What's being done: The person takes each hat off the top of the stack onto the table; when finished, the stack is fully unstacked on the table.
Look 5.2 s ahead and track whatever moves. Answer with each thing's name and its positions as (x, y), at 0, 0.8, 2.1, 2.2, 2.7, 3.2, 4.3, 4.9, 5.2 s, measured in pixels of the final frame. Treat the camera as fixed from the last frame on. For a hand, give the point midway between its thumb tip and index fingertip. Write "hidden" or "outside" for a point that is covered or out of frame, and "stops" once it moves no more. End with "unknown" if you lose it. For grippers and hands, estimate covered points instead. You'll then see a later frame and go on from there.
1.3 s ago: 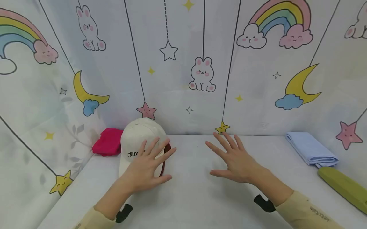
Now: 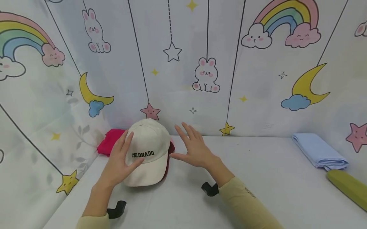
cream COLORADO cap: (147, 151) (147, 151) (145, 151) (145, 150) (144, 145) (149, 140) (196, 135) (198, 146) (197, 147)
left hand: (137, 147) (127, 150) (129, 162) (129, 162) (127, 155) (133, 148) (181, 140) (186, 150) (185, 152)
right hand: (174, 140) (160, 137) (153, 133) (153, 132) (153, 124) (162, 119) (213, 117) (214, 129) (211, 135)

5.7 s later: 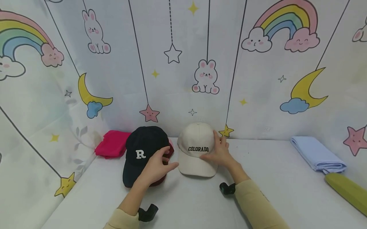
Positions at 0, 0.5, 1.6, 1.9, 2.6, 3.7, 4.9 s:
black cap with white R: (144, 155) (144, 155) (144, 155) (144, 155) (145, 156) (145, 152) (153, 142)
left hand: (174, 156) (149, 149) (130, 159) (129, 160) (129, 161) (128, 158) (136, 147)
right hand: (209, 144) (206, 142) (201, 133) (191, 128) (159, 138) (157, 140) (168, 130)

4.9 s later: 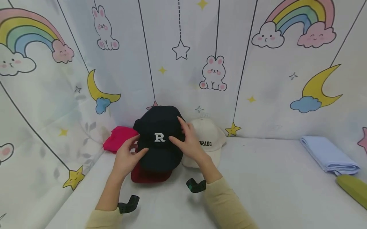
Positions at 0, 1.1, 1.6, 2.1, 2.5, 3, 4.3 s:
black cap with white R: (160, 139) (214, 132) (240, 136) (252, 143) (252, 148) (249, 148) (246, 145)
left hand: (143, 143) (199, 134) (223, 137) (238, 147) (240, 152) (228, 153) (152, 144)
right hand: (175, 127) (231, 123) (258, 127) (269, 135) (266, 140) (261, 143) (257, 139)

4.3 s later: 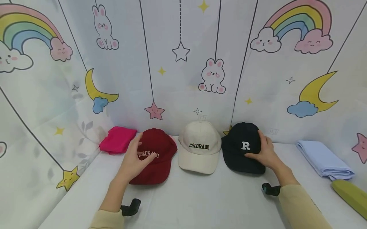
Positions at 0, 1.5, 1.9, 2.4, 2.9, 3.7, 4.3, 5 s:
dark red COLORADO cap: (154, 156) (154, 156) (154, 156) (151, 156) (151, 155) (153, 148) (164, 139) (190, 134)
left hand: (149, 144) (135, 156) (136, 158) (136, 161) (135, 162) (137, 152) (144, 145) (173, 138)
right hand: (254, 142) (183, 130) (167, 141) (165, 150) (164, 149) (168, 139) (178, 132) (205, 129)

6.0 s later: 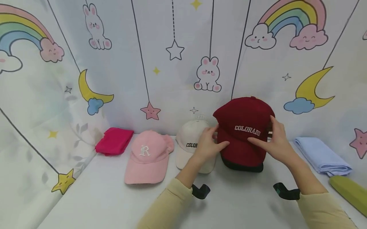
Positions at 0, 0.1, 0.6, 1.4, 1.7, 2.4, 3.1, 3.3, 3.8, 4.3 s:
dark red COLORADO cap: (245, 132) (252, 133) (281, 141) (291, 156) (288, 156) (284, 152) (279, 150) stops
left hand: (226, 134) (233, 134) (260, 146) (276, 160) (274, 159) (246, 148) (195, 151) (184, 152) (168, 149) (156, 145)
right hand: (257, 128) (264, 129) (293, 138) (303, 152) (299, 153) (292, 148) (286, 146) (283, 145) (284, 146) (283, 139)

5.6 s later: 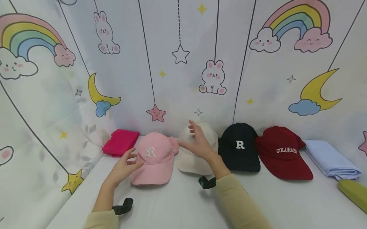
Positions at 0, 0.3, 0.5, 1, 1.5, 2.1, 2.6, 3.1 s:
pink cap with white R: (154, 158) (154, 158) (153, 158) (152, 158) (149, 157) (155, 152) (158, 146) (160, 145)
left hand: (139, 156) (142, 156) (142, 156) (141, 157) (138, 158) (143, 152) (148, 145) (150, 144)
right hand: (185, 131) (170, 138) (166, 143) (162, 146) (159, 145) (165, 140) (168, 136) (169, 136)

